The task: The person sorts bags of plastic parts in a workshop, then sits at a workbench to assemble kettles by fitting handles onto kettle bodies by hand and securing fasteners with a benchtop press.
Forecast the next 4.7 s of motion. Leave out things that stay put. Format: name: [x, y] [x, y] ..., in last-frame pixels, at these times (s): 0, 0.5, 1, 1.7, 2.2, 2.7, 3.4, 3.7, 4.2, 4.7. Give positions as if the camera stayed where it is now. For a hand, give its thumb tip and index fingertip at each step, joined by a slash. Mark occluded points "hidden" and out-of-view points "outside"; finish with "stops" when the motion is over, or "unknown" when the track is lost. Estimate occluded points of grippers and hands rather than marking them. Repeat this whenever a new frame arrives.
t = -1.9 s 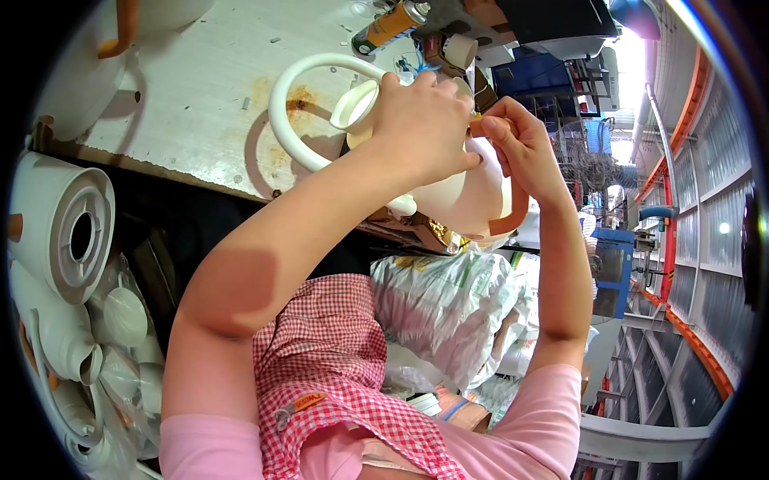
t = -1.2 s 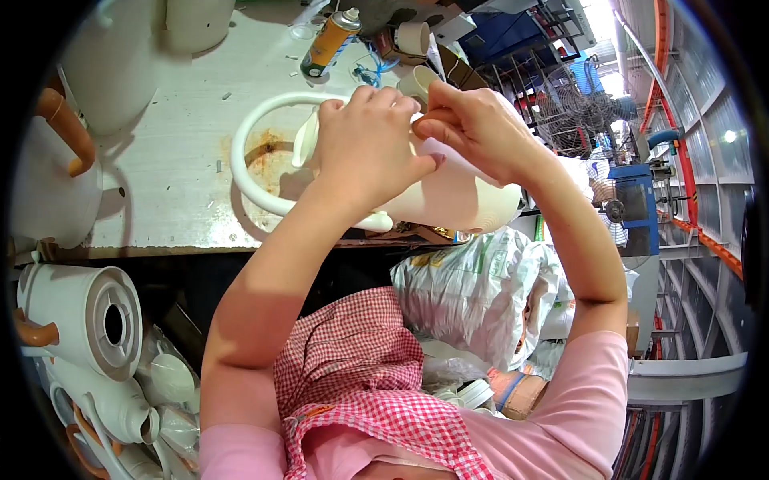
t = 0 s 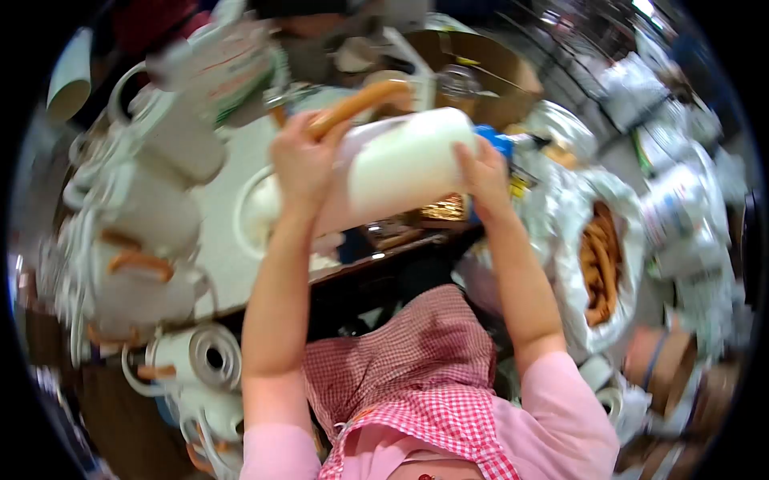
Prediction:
white kettle body with carrying loop: [379, 170] [322, 233] [299, 371] [318, 345] [335, 319] [329, 314] [341, 314] stops
orange plastic handle: [354, 106] [271, 141] [259, 339] [298, 312] [297, 305] [286, 300] [290, 301] [293, 299] [298, 299] [305, 302]
small metal washer: hidden hidden hidden hidden hidden hidden hidden hidden [412, 214] [354, 151]
left hand: [360, 124]/[349, 114] [268, 164]/[251, 162] [274, 354]/[255, 342] [303, 329]/[283, 313] [294, 326]/[271, 316] [279, 322]/[259, 312] [281, 324]/[262, 313] [281, 320]/[264, 311] [289, 323]/[267, 311] [298, 325]/[277, 313]
right hand: [458, 145]/[454, 137] [493, 204]/[499, 197] [474, 215]/[483, 205] [490, 199]/[493, 194] [383, 155]/[381, 148] [359, 160]/[358, 157] [415, 219]/[417, 215] [413, 216]/[414, 213] [416, 217]/[415, 212] [365, 155]/[362, 151]

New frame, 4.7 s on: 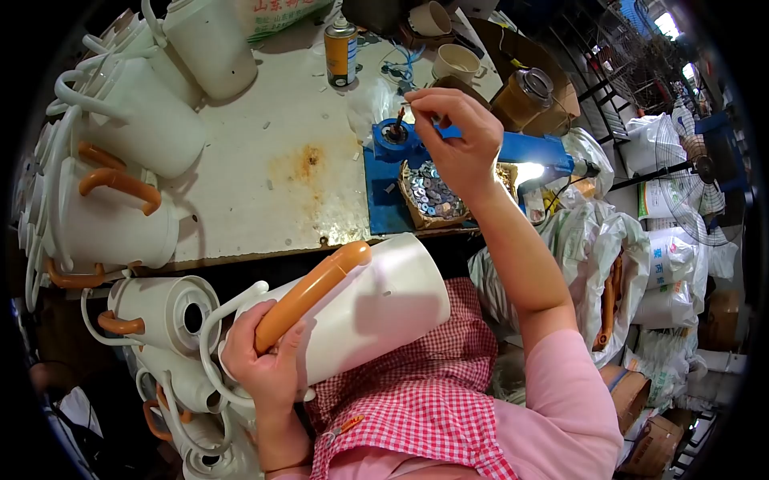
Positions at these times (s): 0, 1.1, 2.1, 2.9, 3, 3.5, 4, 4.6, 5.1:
white kettle body with carrying loop: [351, 310] [311, 198] [371, 142] [383, 168] [385, 168] [383, 162] [386, 168] [329, 268] [406, 403]
orange plastic handle: [308, 292] [194, 157] [325, 70] [383, 89] [391, 92] [392, 94] [394, 94] [229, 308] [403, 408]
left hand: [296, 322]/[269, 306] [167, 222]/[140, 211] [311, 89]/[287, 89] [397, 96]/[374, 93] [405, 101]/[383, 95] [406, 102]/[377, 89] [399, 96]/[375, 92] [266, 242]/[272, 211] [407, 426]/[396, 402]
right hand: [418, 110]/[420, 104] [449, 163]/[402, 168] [445, 129]/[428, 126] [441, 129]/[418, 128] [440, 130]/[417, 130] [439, 129]/[419, 125] [434, 128]/[413, 131] [610, 368]/[617, 368] [568, 315]/[577, 311]

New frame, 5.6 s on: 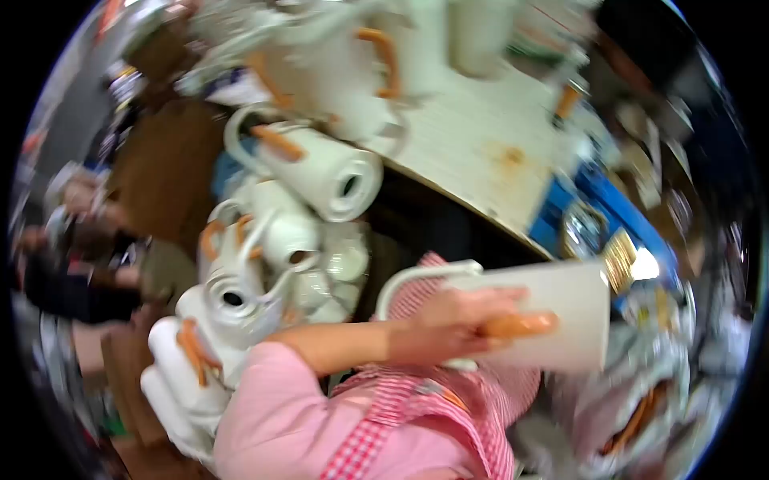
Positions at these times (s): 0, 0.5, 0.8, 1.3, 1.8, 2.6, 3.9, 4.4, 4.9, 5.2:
white kettle body with carrying loop: [529, 318] [529, 312] [534, 311] [519, 324] [513, 332] [238, 205] [237, 192] stops
orange plastic handle: [514, 325] [507, 318] [513, 325] [508, 347] [494, 348] [212, 238] hidden hidden hidden hidden
white threaded kettle base: hidden [622, 306] [613, 305] [628, 318] [615, 336] hidden hidden hidden hidden hidden
stuffed bun in a plastic bag: [577, 150] [577, 150] [577, 150] [577, 150] [577, 150] [577, 150] [579, 171] [536, 141] [540, 244] [534, 264]
left hand: [499, 342]/[517, 309] [493, 338]/[510, 307] [497, 346]/[513, 316] [491, 358]/[489, 327] [473, 368]/[480, 333] [212, 236]/[223, 232] [591, 165]/[588, 161] [525, 97]/[553, 121] [517, 189]/[541, 203] [534, 237]/[544, 227]
right hand: [626, 359]/[643, 352] [594, 356]/[630, 314] [595, 345]/[619, 312] [700, 298]/[669, 263] [660, 287]/[621, 255] [553, 277]/[544, 260] [628, 296]/[626, 296] [572, 211]/[585, 203] [580, 244]/[587, 243] [578, 250]/[583, 240]

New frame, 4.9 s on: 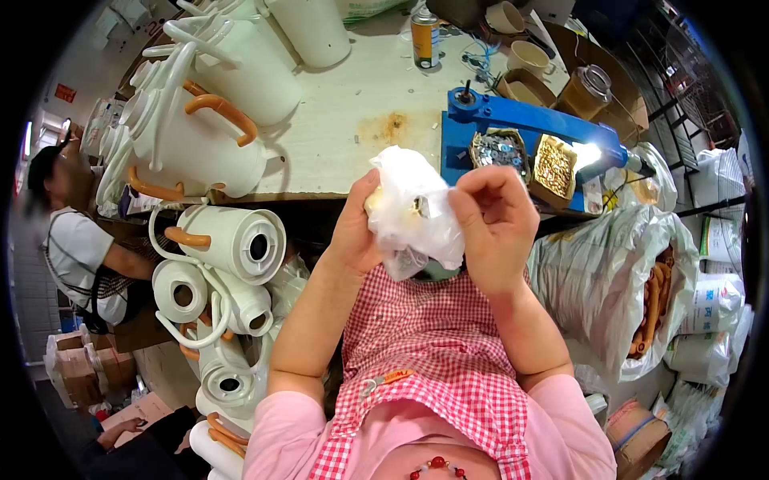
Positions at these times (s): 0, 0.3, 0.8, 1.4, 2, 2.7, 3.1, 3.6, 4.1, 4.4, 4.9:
stuffed bun in a plastic bag: [411, 214] [417, 233] [431, 284] [453, 342] [445, 381] [415, 181] [457, 57] [472, 89] stops
white kettle body with carrying loop: [250, 72] [250, 72] [250, 72] [250, 72] [250, 72] [250, 72] [250, 72] [250, 72] [254, 72] outside [399, 302]
left hand: [368, 169]/[409, 163] [407, 207]/[421, 187] [406, 228]/[445, 238] [397, 318]/[385, 307] [327, 416]/[311, 389] [426, 201]/[391, 141] [445, 65]/[435, 48] [319, 29]/[306, 4] [222, 24]/[220, 14] unknown
right hand: [457, 189]/[466, 184] [470, 190]/[471, 177] [436, 309]/[442, 245] [464, 329]/[474, 270] [500, 411]/[487, 389] [453, 209]/[444, 124] [601, 139]/[606, 125] [601, 193]/[603, 186] [576, 247]/[579, 244] [509, 250]/[531, 200] [532, 272]/[530, 261]

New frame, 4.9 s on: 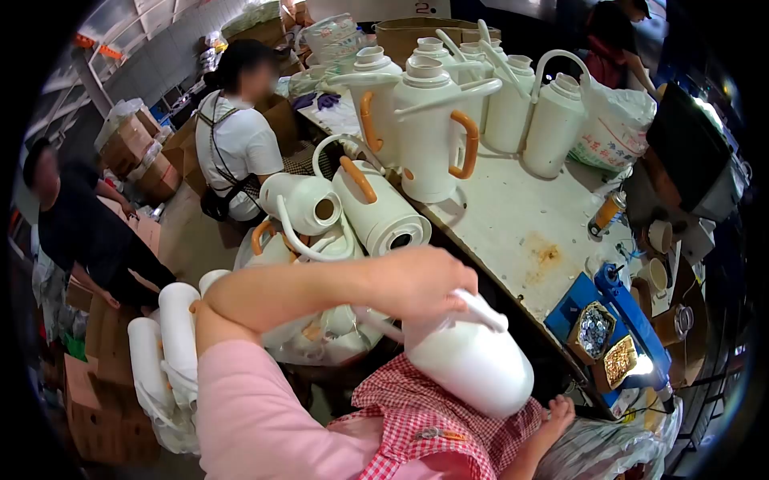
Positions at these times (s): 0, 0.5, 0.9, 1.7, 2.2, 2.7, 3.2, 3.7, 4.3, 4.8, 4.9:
white kettle body with carrying loop: [469, 358] [445, 370] [454, 368] [467, 371] stops
small metal washer: hidden hidden hidden hidden hidden hidden hidden [591, 316] [624, 245] [617, 240] [615, 241]
left hand: [462, 303]/[465, 292] [455, 332]/[461, 302] [466, 303]/[469, 292] [477, 303]/[480, 288] stops
right hand: [567, 401]/[568, 396] [522, 387]/[516, 387] [618, 349]/[619, 349] [626, 250]/[625, 247] [619, 244]/[618, 244] [617, 245]/[618, 242] [589, 313]/[590, 312] [592, 320]/[594, 316] [624, 256]/[628, 251] [620, 248]/[624, 245] [618, 250]/[621, 247]

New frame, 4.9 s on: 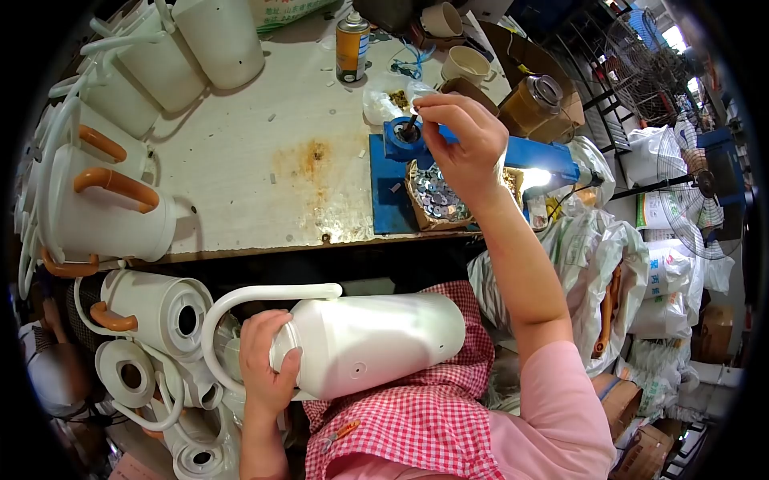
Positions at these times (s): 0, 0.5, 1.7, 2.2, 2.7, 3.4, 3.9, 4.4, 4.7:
white kettle body with carrying loop: [373, 342] [319, 319] [460, 142] [458, 144] [473, 153] [464, 147] [484, 153] [453, 159] [438, 156]
orange plastic handle: hidden hidden hidden hidden hidden [644, 308] [638, 272] [460, 345] hidden
left hand: [302, 351]/[287, 321] [166, 368]/[175, 357] [330, 116]/[339, 116] [334, 115]/[347, 120] [410, 114]/[403, 89] [412, 112]/[402, 90] [415, 129]/[408, 92] [425, 142]/[395, 101] [416, 135]/[384, 96]
right hand: [428, 116]/[431, 113] [488, 248]/[477, 236] [556, 165]/[551, 149] [552, 160]/[546, 149] [587, 240]/[604, 223] [641, 295]/[652, 297] [631, 248]/[635, 228] [455, 351]/[448, 349] [441, 371]/[435, 357]

